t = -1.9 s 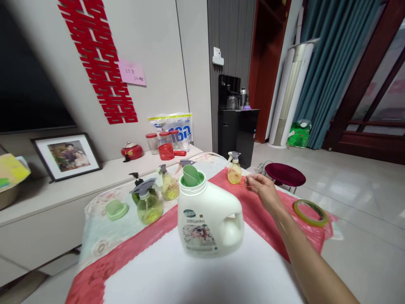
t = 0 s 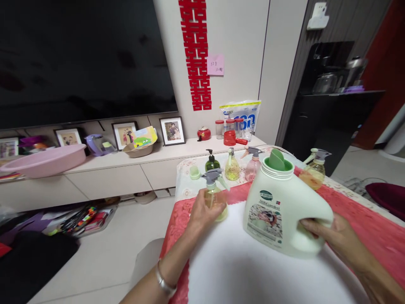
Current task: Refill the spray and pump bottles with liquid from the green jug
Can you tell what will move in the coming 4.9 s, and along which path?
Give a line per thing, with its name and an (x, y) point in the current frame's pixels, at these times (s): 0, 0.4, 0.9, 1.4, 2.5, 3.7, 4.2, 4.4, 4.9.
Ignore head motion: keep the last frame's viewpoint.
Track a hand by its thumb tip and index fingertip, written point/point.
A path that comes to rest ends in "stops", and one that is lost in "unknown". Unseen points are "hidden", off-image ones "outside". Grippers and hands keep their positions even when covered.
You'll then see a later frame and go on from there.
pale green detergent jug: (283, 209) (274, 208) stops
round yellow-green spray bottle: (216, 203) (224, 227) (221, 232) (218, 230) (213, 229) (212, 227) (214, 227) stops
gray trigger spray head: (213, 177) (226, 206) (221, 207) (215, 210) (207, 207) (201, 205) (204, 210) (205, 212) (211, 210)
left hand: (223, 204)/(213, 193) (231, 236)/(219, 213) (231, 235)/(214, 214) (219, 225)/(216, 215) (210, 222)/(213, 216) (223, 224)/(205, 213) unknown

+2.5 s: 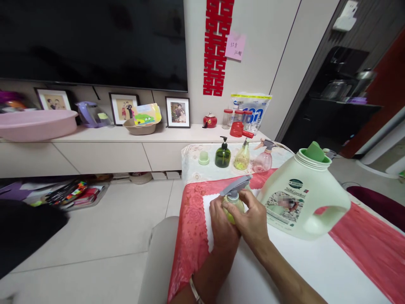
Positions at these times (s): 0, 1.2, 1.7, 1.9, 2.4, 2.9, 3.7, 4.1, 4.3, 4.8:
round yellow-green spray bottle: (233, 209) (232, 208) (233, 208) (234, 209) (234, 209) (234, 209) (237, 209) (247, 216) (252, 219) (250, 218)
gray trigger spray head: (235, 188) (230, 186) (232, 191) (234, 192) (239, 192) (239, 193) (261, 164) (227, 163) (217, 184) (214, 198)
left hand: (230, 203)/(233, 198) (243, 206)/(225, 195) unknown
right hand: (226, 201)/(233, 195) (232, 196)/(238, 172) (231, 198)/(241, 166) (234, 199)/(238, 167) (236, 200)/(241, 167) (231, 201)/(243, 168) (246, 178)/(250, 149) (229, 165)/(221, 158) (214, 186)/(217, 181) (212, 194)/(216, 189)

